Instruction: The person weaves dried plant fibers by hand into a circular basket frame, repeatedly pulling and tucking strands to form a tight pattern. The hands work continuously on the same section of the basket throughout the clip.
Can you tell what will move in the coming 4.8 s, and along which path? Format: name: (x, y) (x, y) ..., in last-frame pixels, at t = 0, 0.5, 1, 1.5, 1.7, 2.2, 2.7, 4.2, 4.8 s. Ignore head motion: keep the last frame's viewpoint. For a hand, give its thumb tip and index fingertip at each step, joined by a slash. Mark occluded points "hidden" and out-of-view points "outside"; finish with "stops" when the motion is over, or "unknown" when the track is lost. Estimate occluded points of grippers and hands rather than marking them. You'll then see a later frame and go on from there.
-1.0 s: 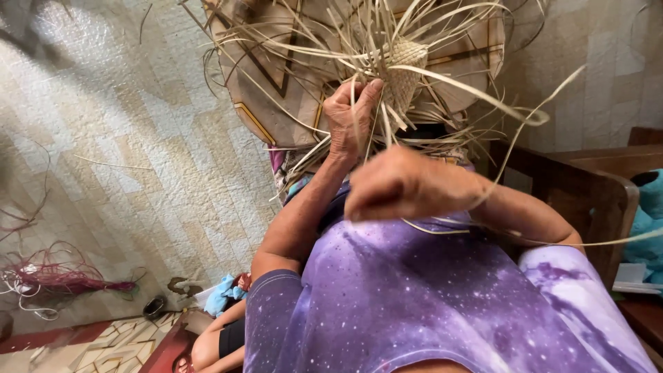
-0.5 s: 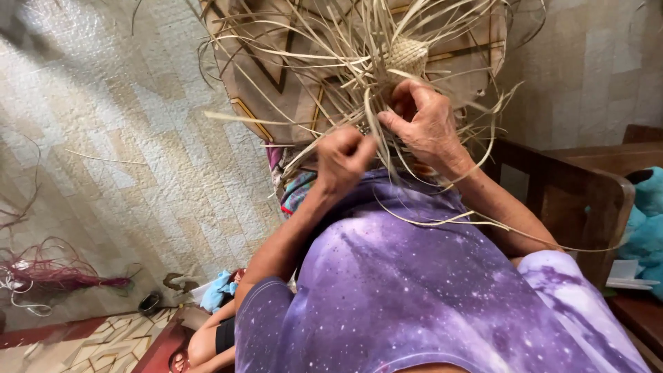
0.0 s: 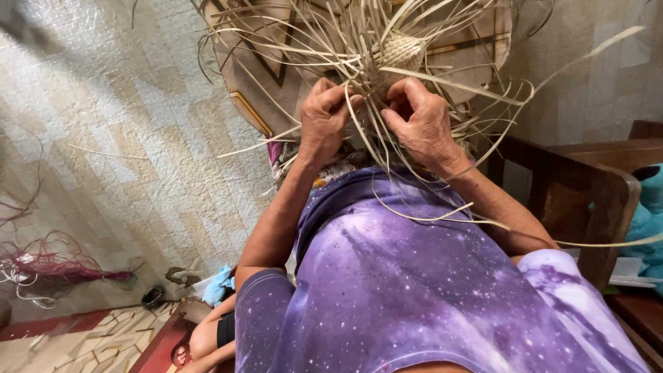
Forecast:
left hand: (364, 97)/(357, 98) (364, 108)/(363, 107) (369, 109)/(371, 104) (377, 109)/(382, 101) (374, 99)/(370, 98) (375, 101)/(379, 98) (376, 101)/(376, 108) (383, 99)/(384, 99) (384, 100)/(381, 98)
right hand: (383, 111)/(389, 95) (385, 103)/(385, 93) (374, 96)/(368, 92) (375, 90)/(378, 94) (376, 91)/(374, 90) (375, 107)/(383, 113) (378, 120)/(382, 122) (386, 117)/(395, 113) (391, 106)/(379, 96)

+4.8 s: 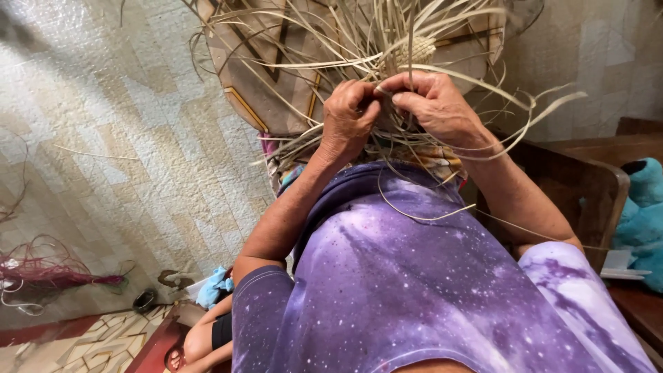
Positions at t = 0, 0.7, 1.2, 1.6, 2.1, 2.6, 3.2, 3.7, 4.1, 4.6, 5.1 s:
left hand: (382, 95)/(378, 93) (381, 91)/(381, 90) (381, 92)/(382, 92) (385, 92)/(386, 92) (382, 91)/(384, 91) (382, 87)/(380, 87) (380, 85)/(383, 86) (387, 89)/(388, 87) (390, 91)/(391, 88) (386, 90)/(384, 97) (384, 89)/(389, 84)
right hand: (389, 101)/(377, 91) (386, 89)/(382, 77) (389, 112)/(393, 108) (392, 112)/(396, 111) (393, 112)/(389, 104) (384, 93)/(381, 70) (389, 111)/(393, 107) (398, 101)/(402, 100) (397, 109)/(399, 104) (403, 92)/(395, 73) (390, 90)/(390, 86)

